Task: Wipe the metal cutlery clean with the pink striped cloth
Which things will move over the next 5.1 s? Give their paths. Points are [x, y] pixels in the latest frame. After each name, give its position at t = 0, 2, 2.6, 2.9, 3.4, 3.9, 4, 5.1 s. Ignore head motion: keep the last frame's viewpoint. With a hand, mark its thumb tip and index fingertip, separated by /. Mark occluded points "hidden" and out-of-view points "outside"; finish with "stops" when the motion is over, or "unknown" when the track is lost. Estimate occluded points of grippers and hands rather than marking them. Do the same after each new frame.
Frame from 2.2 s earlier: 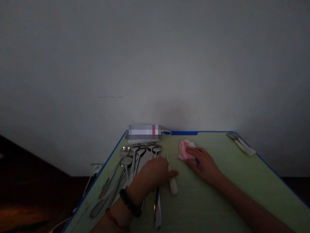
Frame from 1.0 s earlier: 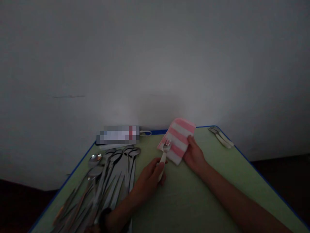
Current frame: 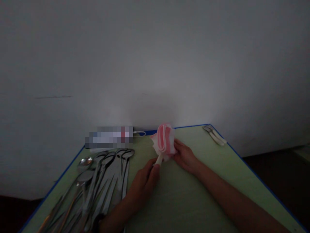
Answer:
small fork with white handle: [159, 160] [163, 160] [165, 169] [168, 167] [166, 167] [164, 159] [162, 157] [168, 160]
pink and white striped cloth: [164, 142] hidden [164, 151] [165, 149] [163, 151] [167, 144] [170, 142] [164, 148]
left hand: [159, 166]/[163, 161] [162, 169]/[164, 165] [166, 174]/[166, 177] [167, 180]/[166, 187] [167, 178]/[167, 184] [160, 169]/[162, 179] [159, 168]/[161, 177] [168, 178]/[164, 187]

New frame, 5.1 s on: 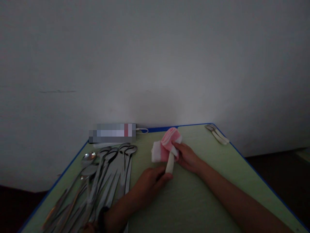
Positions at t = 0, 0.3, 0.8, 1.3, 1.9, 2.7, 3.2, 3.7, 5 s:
left hand: [171, 174]/[167, 183] [168, 172]/[166, 184] [168, 170]/[169, 175] [168, 170]/[166, 179] [166, 167]/[165, 180] [167, 168]/[166, 181] [167, 168]/[166, 181] stops

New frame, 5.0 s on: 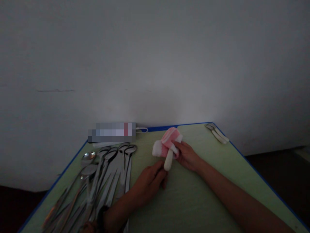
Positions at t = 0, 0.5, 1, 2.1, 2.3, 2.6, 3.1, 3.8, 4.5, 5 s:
right hand: [173, 142]/[172, 144] [173, 142]/[171, 143] [172, 144]/[171, 142] [176, 139]/[173, 139] [175, 143]/[174, 141] [180, 138]/[175, 138] [173, 143]/[171, 139] [176, 145]/[175, 140] [175, 141]/[174, 137] [173, 144]/[170, 140]

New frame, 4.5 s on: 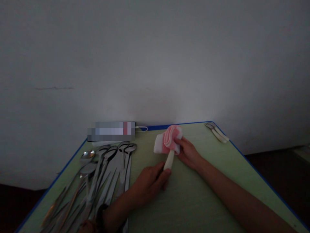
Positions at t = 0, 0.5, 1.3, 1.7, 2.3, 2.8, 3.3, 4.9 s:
small fork with white handle: [171, 155] [169, 156] [170, 159] [171, 160] [172, 161] [164, 158] [160, 161] [162, 149]
pink and white striped cloth: [168, 140] [165, 141] [167, 140] [168, 142] [169, 142] [166, 141] [159, 143] [166, 139]
left hand: [170, 171]/[167, 181] [170, 170]/[167, 179] [171, 172]/[168, 181] [172, 174]/[168, 182] [172, 175]/[168, 183] [163, 164]/[164, 177] [159, 164]/[163, 171] [163, 161]/[164, 166]
right hand: [175, 139]/[174, 136] [173, 142]/[170, 139] [176, 139]/[174, 136] [174, 142]/[173, 138] [175, 143]/[173, 139] [170, 141]/[168, 139] [164, 141]/[161, 141] [172, 136]/[169, 135]

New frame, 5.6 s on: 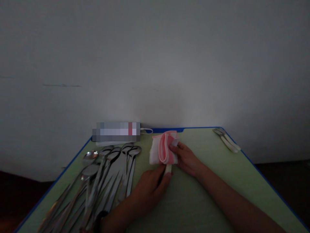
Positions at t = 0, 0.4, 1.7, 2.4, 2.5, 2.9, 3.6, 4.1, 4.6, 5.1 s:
small fork with white handle: [169, 167] [169, 168] [169, 168] [170, 159] [170, 157] [169, 156] [170, 164] [172, 160] [171, 163] [166, 155]
pink and white striped cloth: [164, 148] [164, 148] [164, 149] [168, 145] [171, 144] [173, 142] [168, 147] [169, 146] [168, 147] [170, 140]
left hand: [171, 175]/[170, 179] [171, 175]/[169, 180] [171, 176]/[169, 181] [170, 172]/[168, 186] [167, 170]/[168, 183] [167, 169]/[172, 175] [170, 172]/[169, 184] [171, 172]/[169, 186] [171, 172]/[168, 187] [165, 166]/[169, 176]
right hand: [171, 147]/[168, 142] [170, 147]/[167, 143] [170, 147]/[167, 143] [179, 138]/[172, 143] [181, 137]/[176, 137] [184, 137]/[179, 135] [173, 144]/[170, 145] [179, 138]/[169, 144] [172, 144]/[168, 145] [179, 141]/[178, 137]

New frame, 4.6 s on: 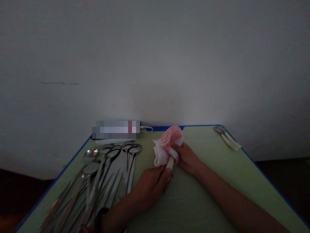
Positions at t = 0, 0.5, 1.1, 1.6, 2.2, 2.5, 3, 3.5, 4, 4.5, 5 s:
small fork with white handle: [171, 161] [166, 153] [169, 163] [168, 163] [169, 164] [169, 164] [169, 167] [172, 157] [160, 134] [159, 142] [161, 132]
pink and white striped cloth: [168, 145] [170, 138] [169, 143] [167, 143] [167, 144] [166, 145] [166, 147] [169, 141] [165, 116] [163, 114] [179, 106]
left hand: [171, 169]/[169, 184] [165, 163]/[169, 174] [170, 169]/[169, 180] [169, 169]/[169, 180] [170, 171]/[170, 181] [171, 172]/[169, 180] [171, 173]/[169, 181] [172, 169]/[170, 182] [157, 140]/[157, 154] [157, 157]/[157, 159] [157, 138]/[164, 143]
right hand: [172, 142]/[168, 142] [180, 139]/[178, 135] [181, 134]/[171, 137] [179, 138]/[174, 140] [173, 142]/[169, 140] [172, 143]/[168, 140] [171, 145]/[168, 142] [178, 135]/[168, 139] [176, 113]/[170, 120] [175, 111]/[168, 115] [192, 102]/[186, 107]

